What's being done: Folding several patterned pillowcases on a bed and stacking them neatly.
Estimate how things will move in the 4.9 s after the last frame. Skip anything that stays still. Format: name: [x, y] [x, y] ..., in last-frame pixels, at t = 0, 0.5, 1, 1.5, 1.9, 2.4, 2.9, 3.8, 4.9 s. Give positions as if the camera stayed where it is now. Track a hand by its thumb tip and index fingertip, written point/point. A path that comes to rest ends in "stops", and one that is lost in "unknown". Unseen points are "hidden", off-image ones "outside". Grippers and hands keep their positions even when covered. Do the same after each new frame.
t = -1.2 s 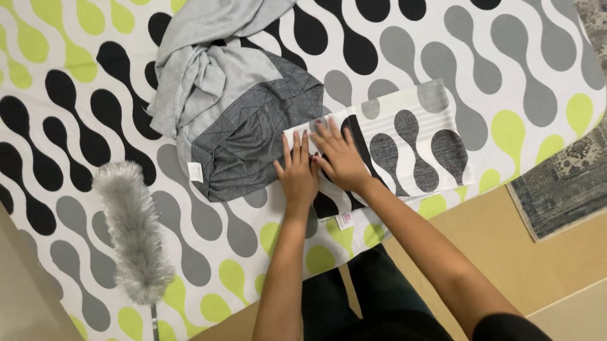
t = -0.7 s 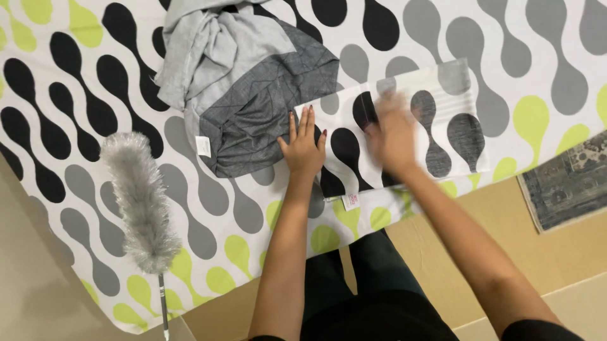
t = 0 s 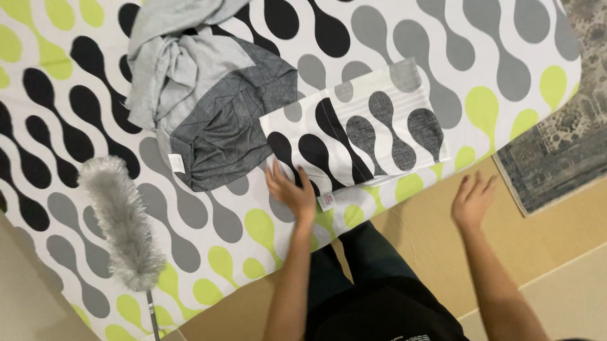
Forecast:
folded white pillowcase with green, gray and black pattern: [356, 133] [366, 166] [341, 331] outside outside outside outside outside outside
left hand: [301, 171]/[274, 163] [305, 203]/[299, 204] [307, 276]/[309, 281] [220, 325]/[223, 285] outside outside outside outside outside
right hand: [465, 179]/[479, 171] [354, 261]/[358, 231] [333, 327]/[309, 301] outside outside outside outside outside outside

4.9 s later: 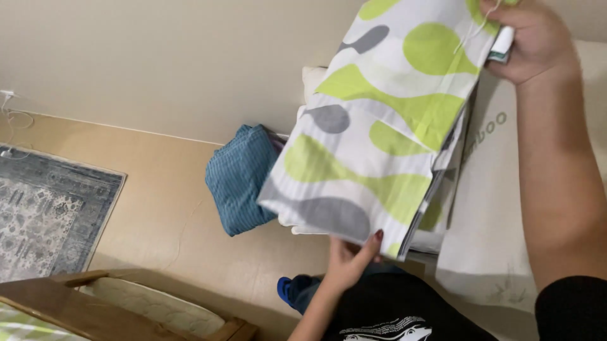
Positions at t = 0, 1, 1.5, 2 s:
folded white pillowcase with green, gray and black pattern: [384, 125] [394, 135] [388, 140] [388, 140]
left hand: [376, 241]/[364, 224] [368, 215]/[355, 201] [340, 217]/[317, 215] [444, 224]/[416, 169]
right hand: [484, 7]/[472, 6] [453, 58]/[449, 54] [448, 64]/[461, 21] [377, 123]/[387, 71]

